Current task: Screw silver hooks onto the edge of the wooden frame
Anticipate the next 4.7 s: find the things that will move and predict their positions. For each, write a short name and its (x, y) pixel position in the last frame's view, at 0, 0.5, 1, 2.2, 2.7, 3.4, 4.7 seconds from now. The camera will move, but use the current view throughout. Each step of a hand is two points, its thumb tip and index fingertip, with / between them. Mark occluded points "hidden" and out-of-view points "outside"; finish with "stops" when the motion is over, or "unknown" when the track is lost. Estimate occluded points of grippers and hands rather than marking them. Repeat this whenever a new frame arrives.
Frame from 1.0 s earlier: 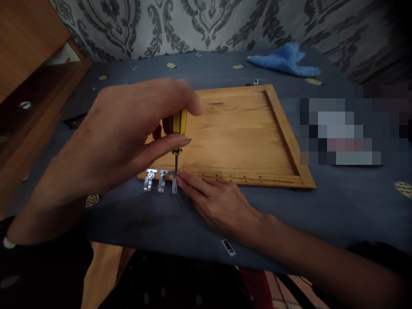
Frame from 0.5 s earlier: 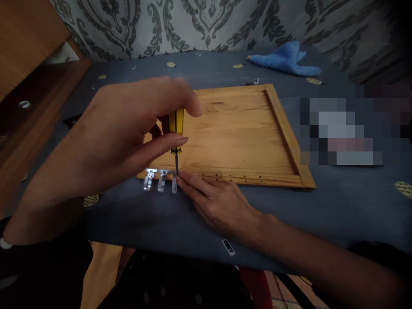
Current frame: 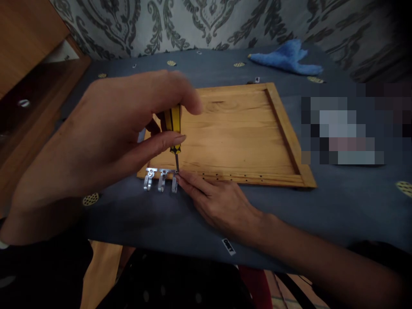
left hand: (184, 130)/(195, 113) (181, 132)/(196, 116) (181, 144)/(209, 130) (185, 150)/(212, 96) (185, 150)/(210, 109) (183, 154)/(207, 119) (193, 152)/(203, 112)

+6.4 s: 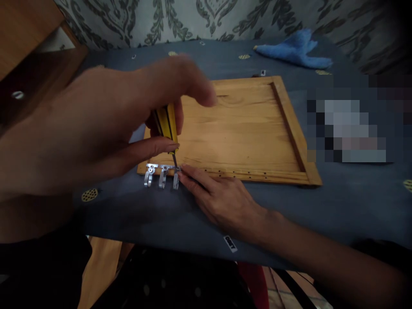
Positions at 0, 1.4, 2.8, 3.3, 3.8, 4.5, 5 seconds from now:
left hand: (178, 144)/(208, 96) (190, 139)/(196, 106) unknown

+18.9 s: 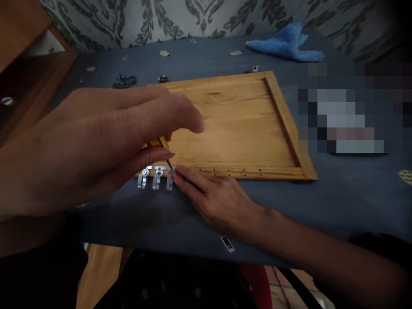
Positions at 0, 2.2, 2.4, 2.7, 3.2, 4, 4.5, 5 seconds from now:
yellow and black screwdriver: hidden hidden hidden hidden (141, 133) (157, 141) stops
right hand: (191, 189)/(173, 174) (189, 189)/(170, 185) stops

